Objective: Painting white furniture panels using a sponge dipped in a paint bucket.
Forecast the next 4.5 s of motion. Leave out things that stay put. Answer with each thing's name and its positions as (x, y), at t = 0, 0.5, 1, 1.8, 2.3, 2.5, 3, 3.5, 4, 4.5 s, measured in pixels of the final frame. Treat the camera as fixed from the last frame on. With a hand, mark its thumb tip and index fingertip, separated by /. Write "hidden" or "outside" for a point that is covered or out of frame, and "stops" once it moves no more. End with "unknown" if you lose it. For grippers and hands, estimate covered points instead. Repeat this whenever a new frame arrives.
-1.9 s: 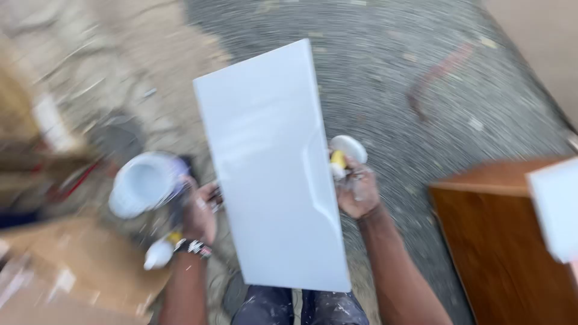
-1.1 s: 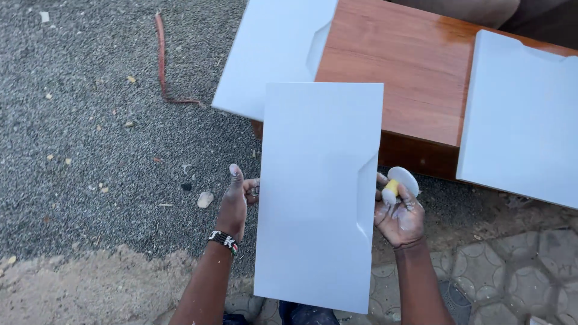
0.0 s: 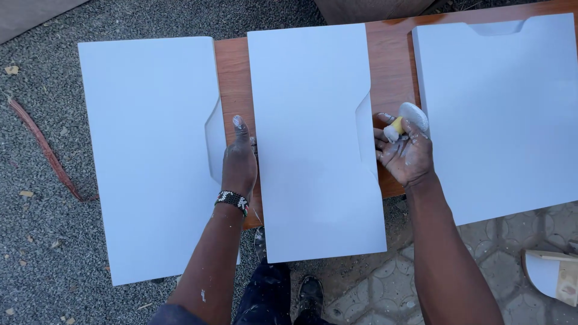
white rectangular panel with handle recess: (158, 155) (158, 155) (158, 155) (158, 155) (157, 173) (132, 242) outside outside outside outside
paint-soaked yellow sponge: (407, 121) (410, 114) (408, 121) (311, 208) (258, 261) (232, 290) outside outside outside outside
left hand: (235, 119)/(254, 138) (265, 127)/(269, 145) (361, 189)/(365, 187) (192, 275)/(201, 270) (183, 280)/(168, 258) outside outside outside outside outside
right hand: (403, 120)/(382, 117) (404, 115)/(384, 112) (402, 134)/(402, 115) (310, 228)/(303, 195) (256, 290)/(250, 253) outside/(227, 261) outside outside outside outside

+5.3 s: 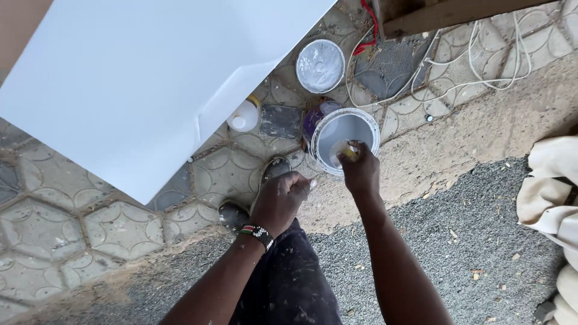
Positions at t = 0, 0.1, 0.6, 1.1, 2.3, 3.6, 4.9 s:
paint-soaked yellow sponge: (344, 153) (341, 145) (342, 145) (343, 145) (357, 148) (244, 127) (310, 84)
left hand: (307, 186)/(310, 191) (309, 187)/(310, 189) (318, 166)/(312, 154) (314, 165)/(311, 152) (302, 161)/(304, 148) (190, 66)/(179, 72) (208, 49)/(178, 49)
right hand: (340, 155)/(350, 144) (338, 147)/(344, 138) (342, 132)/(345, 130) (348, 139)/(348, 139) (360, 161)/(346, 149) (239, 132)/(256, 115) (304, 79)/(319, 71)

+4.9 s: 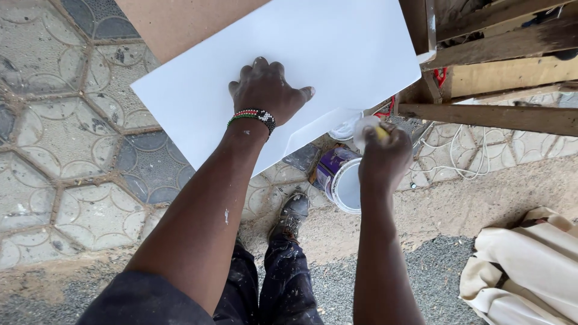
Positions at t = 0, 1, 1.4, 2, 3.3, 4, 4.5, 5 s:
white rectangular panel with handle recess: (289, 63) (289, 63) (289, 63) (287, 83) (305, 88) (311, 79) stops
paint-soaked yellow sponge: (372, 134) (367, 131) (298, 148) (314, 177) (338, 158) (388, 119) (337, 157) (279, 200)
left hand: (312, 87)/(280, 78) (313, 88)/(282, 79) (314, 87)/(281, 77) (289, 136)/(275, 119) (331, 84)/(299, 88) stops
right hand: (369, 129)/(381, 127) (362, 126)/(375, 122) (293, 150)/(297, 139) (326, 178)/(323, 179) (342, 158)/(340, 154) (388, 114)/(399, 118) unknown

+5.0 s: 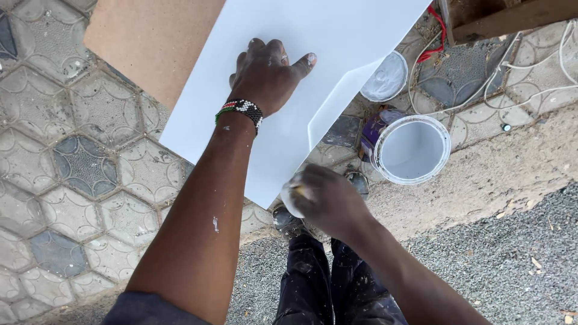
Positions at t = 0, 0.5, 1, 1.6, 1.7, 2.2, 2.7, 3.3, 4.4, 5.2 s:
paint-soaked yellow sponge: (295, 194) (355, 125) (349, 93) (318, 186) (329, 168) (277, 218) (291, 187) (364, 94) (423, 61) (360, 92)
left hand: (310, 54)/(289, 68) (313, 57)/(285, 66) (314, 56)/(284, 66) (314, 55)/(284, 67) (314, 56)/(282, 67) (310, 67)/(278, 70) (312, 62)/(279, 69) (314, 61)/(280, 73) (315, 62)/(282, 75) (313, 64)/(282, 78)
right hand: (295, 189)/(295, 184) (363, 128)/(365, 109) (358, 90)/(358, 79) (331, 177)/(322, 176) (342, 160)/(337, 159) (282, 221)/(284, 209) (300, 191)/(306, 184) (363, 93)/(374, 97) (419, 59)/(437, 52) unknown

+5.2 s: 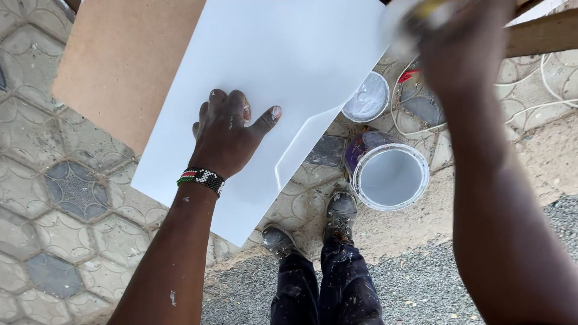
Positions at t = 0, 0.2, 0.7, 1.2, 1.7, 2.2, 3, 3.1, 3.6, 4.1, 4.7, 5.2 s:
paint-soaked yellow sponge: (325, 134) (309, 142) (411, 41) (390, 58) (324, 138) (253, 245) (301, 165) (314, 148) (436, 16) (314, 185) (370, 198) (381, 190)
left hand: (276, 109)/(248, 121) (276, 105)/(250, 122) (274, 107)/(248, 119) (274, 107)/(244, 117) (273, 104)/(243, 115) (272, 102)/(243, 115) (274, 110)/(242, 120) (274, 110)/(242, 121) (277, 106)/(247, 120) (272, 106)/(247, 121) (293, 260)/(292, 270) (341, 223)/(348, 214)

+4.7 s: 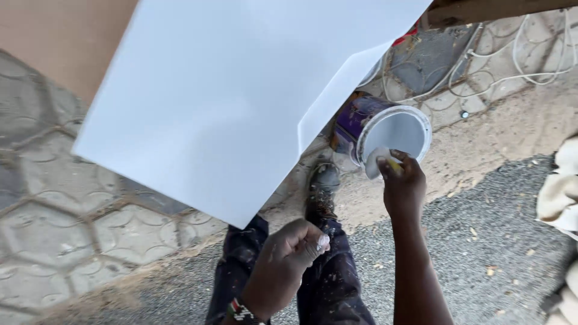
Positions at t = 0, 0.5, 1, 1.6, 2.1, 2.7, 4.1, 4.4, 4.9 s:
paint-soaked yellow sponge: (381, 162) (384, 155) (386, 149) (385, 159) (374, 158) (397, 163) (255, 141) outside (271, 138)
left hand: (325, 235)/(323, 247) (352, 190)/(353, 181) (363, 180)/(358, 161) (360, 176)/(357, 159) (358, 178)/(356, 160) (353, 177)/(356, 162) outside outside/(220, 4) outside/(190, 25)
right hand: (380, 160)/(388, 154) (380, 137)/(387, 135) (400, 140)/(395, 140) (385, 149)/(383, 149) (382, 154)/(381, 162) (396, 156)/(396, 153) (263, 143)/(274, 149) outside (298, 143)/(286, 139)

